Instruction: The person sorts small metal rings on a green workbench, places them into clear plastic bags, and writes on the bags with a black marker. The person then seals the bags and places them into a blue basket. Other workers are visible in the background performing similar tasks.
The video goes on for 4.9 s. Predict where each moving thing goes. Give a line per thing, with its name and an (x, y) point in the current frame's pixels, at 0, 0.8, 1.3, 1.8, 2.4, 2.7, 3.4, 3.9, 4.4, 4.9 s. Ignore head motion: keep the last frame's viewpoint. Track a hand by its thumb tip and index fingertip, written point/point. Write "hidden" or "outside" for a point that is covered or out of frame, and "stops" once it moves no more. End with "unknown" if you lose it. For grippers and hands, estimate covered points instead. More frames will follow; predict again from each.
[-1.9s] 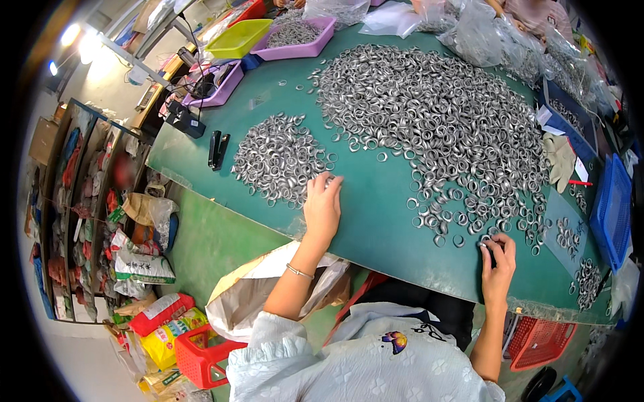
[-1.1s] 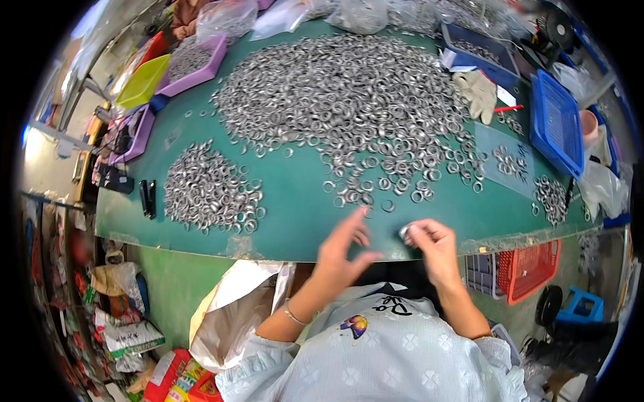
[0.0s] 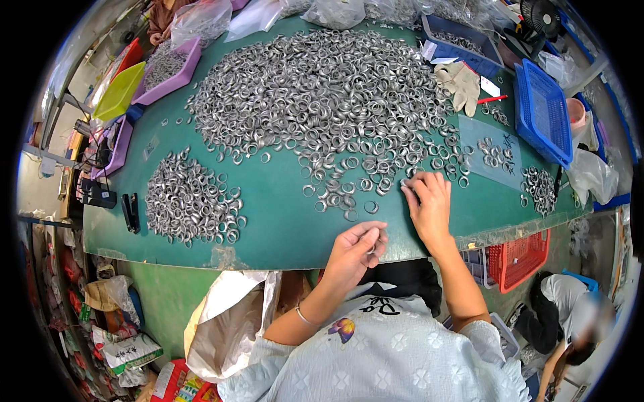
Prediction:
handful of silver metal rings: (370, 247) (371, 234) (372, 231) (376, 239) (380, 240) (375, 229) (373, 248) (379, 243) (379, 251) (378, 242)
silver metal ring: (406, 185) (400, 210) hidden hidden hidden hidden hidden hidden hidden hidden
silver metal ring: hidden hidden (417, 171) (421, 173) (414, 191) (392, 216) hidden hidden hidden hidden
silver metal ring: hidden hidden hidden hidden hidden hidden (410, 201) (416, 224) hidden hidden
left hand: (374, 228)/(382, 226) (387, 228)/(392, 216) (388, 225)/(392, 213) (388, 219)/(396, 216) (388, 215)/(394, 205) (390, 218)/(394, 215) (380, 231)/(388, 225) (398, 243)/(399, 225) (384, 232)/(394, 233) (398, 235)/(403, 233)
right hand: (407, 189)/(410, 182) (407, 210)/(404, 210) (415, 202)/(416, 198) (422, 181)/(426, 173) (418, 192)/(418, 191) (414, 198)/(416, 193) (412, 213)/(409, 203) (422, 221)/(416, 219) (424, 204)/(424, 198) (413, 228)/(412, 224)

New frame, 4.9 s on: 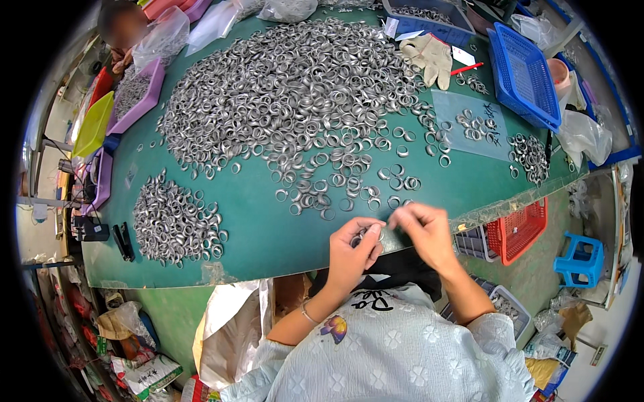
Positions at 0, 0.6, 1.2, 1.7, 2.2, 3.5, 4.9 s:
handful of silver metal rings: (359, 238) (371, 243) (366, 242) (373, 250) (368, 248) (364, 242) (367, 241)
silver metal ring: (396, 184) (384, 235) hidden hidden hidden hidden hidden
left hand: (379, 229)/(385, 226) (388, 235)/(386, 216) (367, 222)/(379, 225) (382, 231)/(394, 232) (366, 218)/(380, 230) (369, 229)/(379, 219) (374, 225)/(381, 218)
right hand: (395, 219)/(393, 215) (387, 227)/(388, 230) (395, 214)/(398, 203) (415, 197)/(416, 183) (422, 187)/(424, 179) (415, 189)/(414, 192) (407, 203)/(413, 195)

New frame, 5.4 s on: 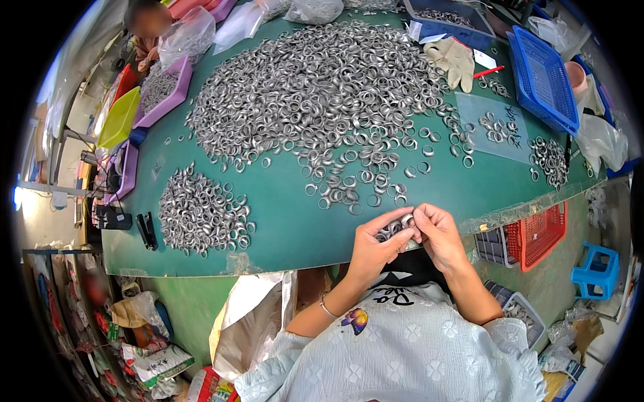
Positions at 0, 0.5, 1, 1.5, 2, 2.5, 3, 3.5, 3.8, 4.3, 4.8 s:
handful of silver metal rings: (391, 230) (390, 230) (387, 243) (386, 230) (391, 242) (390, 239) (383, 238) (387, 237) (386, 244) (385, 234) (385, 245)
silver metal ring: (424, 168) (424, 168) (425, 170) (413, 215) (408, 219) hidden hidden hidden hidden hidden hidden
silver metal ring: (411, 172) (411, 172) (411, 172) (411, 172) (411, 172) (411, 172) (418, 180) (397, 223) hidden hidden hidden
silver metal ring: hidden hidden hidden hidden hidden hidden (400, 188) (400, 188) (405, 187) (405, 216) (396, 228)
left hand: (411, 233)/(410, 211) (406, 232)/(409, 215) (390, 222)/(396, 226) (403, 226)/(406, 214) (398, 225)/(407, 222) (395, 224)/(404, 219) (391, 227)/(393, 219) (398, 229)/(401, 217) (389, 227)/(397, 224) (399, 230)/(398, 211) (387, 225)/(394, 219)
right hand: (418, 209)/(412, 222) (407, 229)/(408, 228) (429, 178)/(429, 166) (422, 215)/(415, 210) (416, 229)/(414, 218) (414, 233)/(413, 222) (420, 184)/(419, 179) (413, 204)/(412, 206) (409, 190)/(408, 181) (418, 217)/(406, 208) (412, 226)/(411, 217)

